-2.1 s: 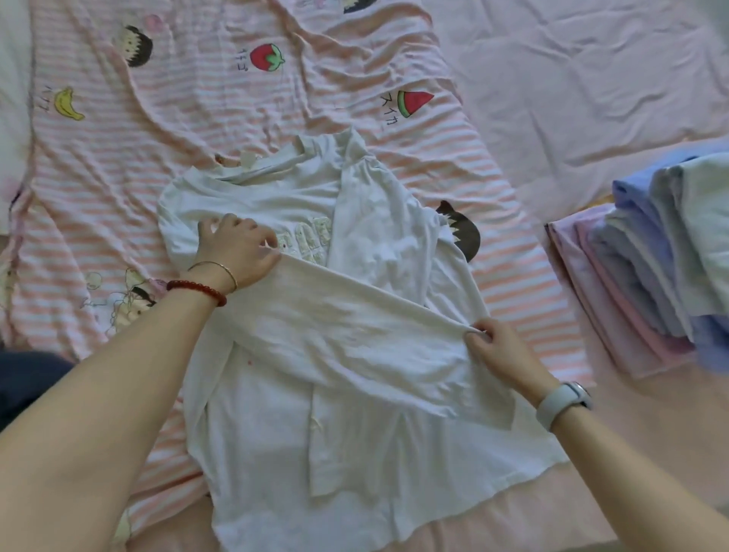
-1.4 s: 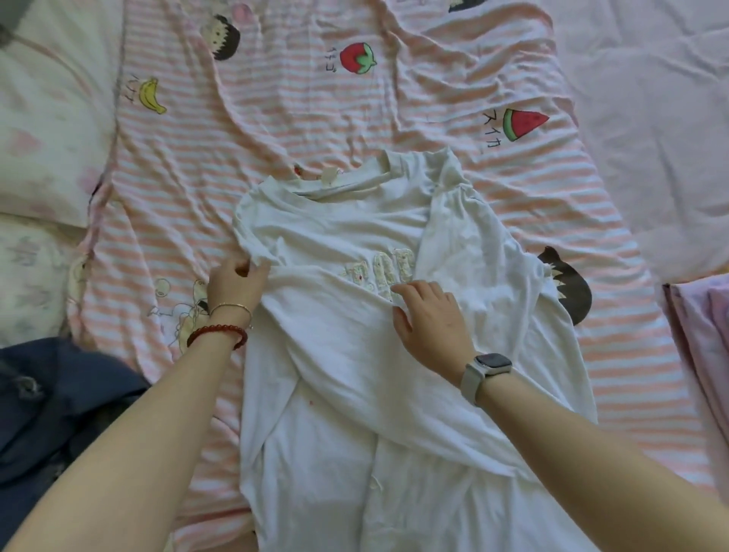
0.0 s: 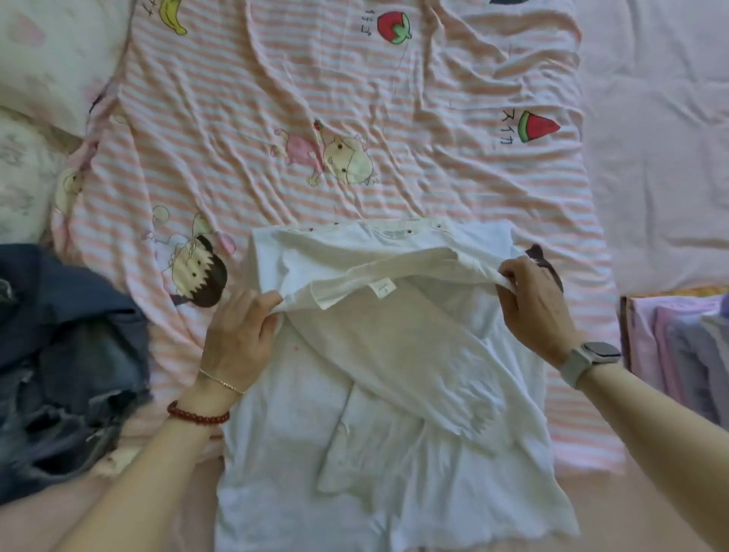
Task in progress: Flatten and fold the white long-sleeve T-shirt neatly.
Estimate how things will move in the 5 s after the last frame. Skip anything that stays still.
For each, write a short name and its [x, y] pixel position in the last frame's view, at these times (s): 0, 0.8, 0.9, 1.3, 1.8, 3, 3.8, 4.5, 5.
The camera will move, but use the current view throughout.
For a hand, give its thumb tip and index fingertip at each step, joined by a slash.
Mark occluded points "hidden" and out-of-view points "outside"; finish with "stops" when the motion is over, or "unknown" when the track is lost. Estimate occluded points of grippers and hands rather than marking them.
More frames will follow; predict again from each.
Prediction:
white long-sleeve T-shirt: [393, 381] [392, 410] [390, 407] [383, 390] [390, 394] [396, 318] [377, 314] [374, 316] [369, 317]
left hand: [271, 304]/[275, 294] [263, 300]/[259, 313] [258, 283]/[260, 302] [243, 265]/[233, 278] [315, 295]/[291, 282] [262, 331]/[275, 322] [342, 280]/[324, 240] [386, 334]/[372, 299] [378, 330]/[371, 290]
right hand: [503, 277]/[502, 272] [512, 308]/[507, 292] [498, 278]/[492, 259] [486, 259]/[499, 254] [486, 266]/[485, 253] [559, 320]/[548, 310] [436, 273]/[432, 243] [530, 310]/[544, 316] [515, 311]/[517, 304]

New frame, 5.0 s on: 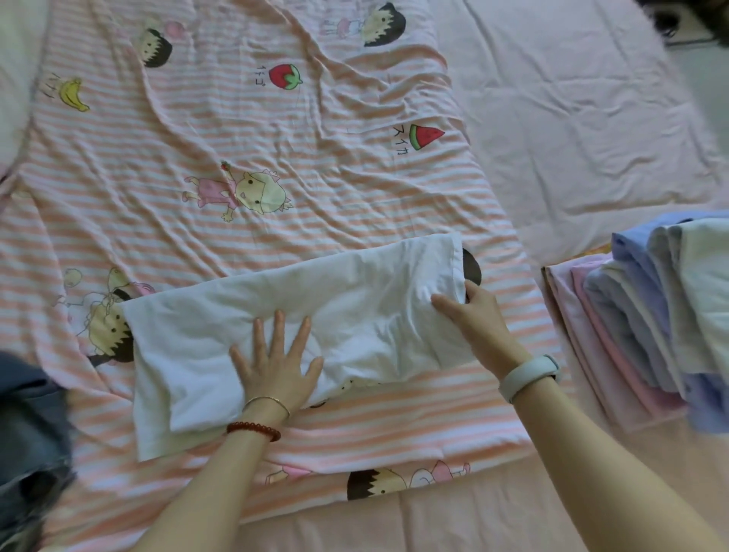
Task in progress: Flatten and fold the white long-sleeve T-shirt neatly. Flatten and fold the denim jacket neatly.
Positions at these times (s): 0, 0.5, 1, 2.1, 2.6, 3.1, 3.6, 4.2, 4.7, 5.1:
white long-sleeve T-shirt: [302, 336] [239, 349] [246, 354] [252, 350] [355, 449] outside [708, 307] [713, 313] outside outside
left hand: [319, 350]/[305, 313] [140, 376]/[157, 371] [152, 396]/[149, 394] [181, 359]/[155, 348] [281, 478]/[263, 446] outside outside/[680, 273] outside [672, 320]/[636, 260] outside
right hand: [433, 296]/[432, 289] [140, 384]/[144, 358] [239, 365]/[245, 325] [278, 343]/[300, 316] [423, 459]/[434, 417] outside outside outside outside outside

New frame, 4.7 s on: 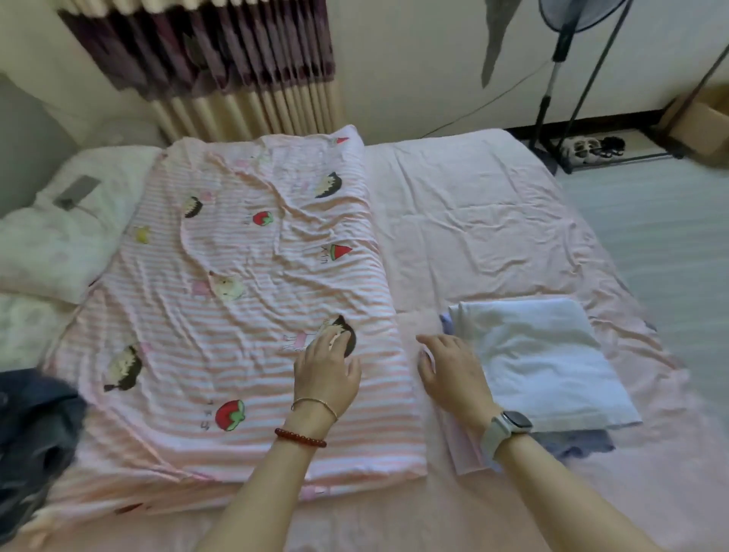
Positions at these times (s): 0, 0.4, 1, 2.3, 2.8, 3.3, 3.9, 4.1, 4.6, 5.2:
blue frayed denim jacket: [32, 444] [32, 444] [32, 444] [115, 440] [125, 436] [47, 423] outside outside [154, 391] [240, 372]
left hand: [354, 351]/[348, 321] outside outside [73, 370]/[82, 349] [126, 343]/[131, 335] outside outside outside [36, 283]/[41, 273] [211, 423]/[212, 378]
right hand: [421, 356]/[415, 356] [87, 481]/[98, 451] [9, 489]/[15, 456] [140, 420]/[179, 418] [145, 421]/[140, 423] [54, 401]/[33, 406] outside outside [207, 280]/[205, 282] [245, 417]/[262, 390]

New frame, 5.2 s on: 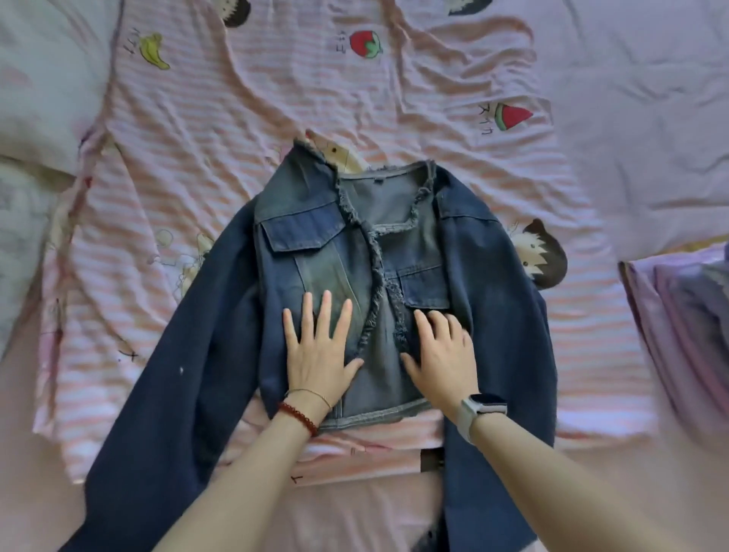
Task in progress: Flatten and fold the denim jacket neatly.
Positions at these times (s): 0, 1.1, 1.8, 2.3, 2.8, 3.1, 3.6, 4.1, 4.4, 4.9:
blue frayed denim jacket: [367, 298] [365, 299] [365, 300] [362, 290] [387, 298] [386, 299] [400, 303] [434, 314] [401, 314] [393, 298]
left hand: [355, 374]/[342, 311] [294, 367]/[259, 346] [322, 399]/[307, 370] [431, 348]/[425, 318] [498, 365]/[486, 343] [492, 390]/[512, 360] [460, 382]/[480, 357] [514, 386]/[525, 366] [485, 392]/[469, 375] [395, 246]/[377, 245]
right hand: [406, 367]/[420, 328] [414, 365]/[408, 332] [443, 376]/[455, 345] [607, 367]/[591, 357] [563, 384]/[548, 354] [633, 375]/[635, 376] [525, 375]/[510, 365] [549, 357]/[555, 379] [582, 372]/[576, 362] [512, 234]/[520, 199]

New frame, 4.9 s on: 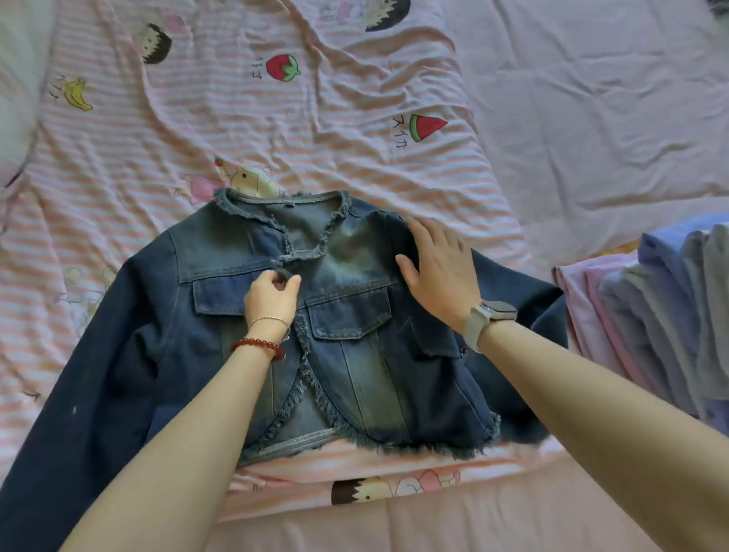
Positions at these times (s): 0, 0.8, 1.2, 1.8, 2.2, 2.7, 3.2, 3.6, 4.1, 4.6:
blue frayed denim jacket: [298, 324] [301, 311] [307, 319] [309, 329] [317, 325] [267, 351] [262, 343] [265, 336] [267, 340] [263, 343]
left hand: [294, 272]/[282, 272] [420, 384]/[393, 342] [435, 417]/[411, 343] [424, 421]/[429, 413] [460, 325]/[465, 322] outside/[146, 275] [58, 371]/[80, 381] outside outside/[19, 395] [161, 318]/[176, 316]
right hand: [401, 254]/[410, 218] [444, 343]/[459, 317] [497, 302]/[502, 299] [611, 335]/[593, 329] [631, 372]/[612, 344] [186, 270]/[164, 267] [250, 339]/[245, 302] [306, 330]/[310, 295] [426, 368]/[399, 325] [352, 325]/[345, 301]

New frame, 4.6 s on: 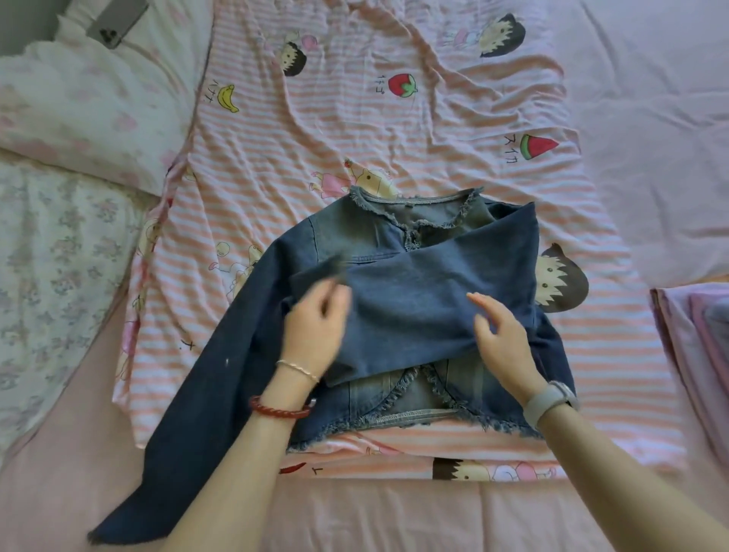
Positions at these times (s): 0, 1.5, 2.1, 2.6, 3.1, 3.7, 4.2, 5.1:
blue frayed denim jacket: [404, 319] [344, 337] [385, 327] [373, 322] [410, 320] [434, 304] [431, 303] [417, 301]
left hand: [339, 285]/[342, 286] [185, 459]/[196, 430] [262, 433]/[256, 423] [215, 406]/[218, 402] [366, 298]/[364, 272] [439, 255]/[433, 228] [412, 287]/[404, 276] [437, 311]/[438, 293]
right hand: [476, 314]/[467, 293] [204, 416]/[196, 415] [297, 423]/[308, 417] [346, 399]/[345, 408] [533, 305]/[557, 295] [658, 265]/[659, 266] [501, 239]/[503, 233] [490, 278]/[500, 267]

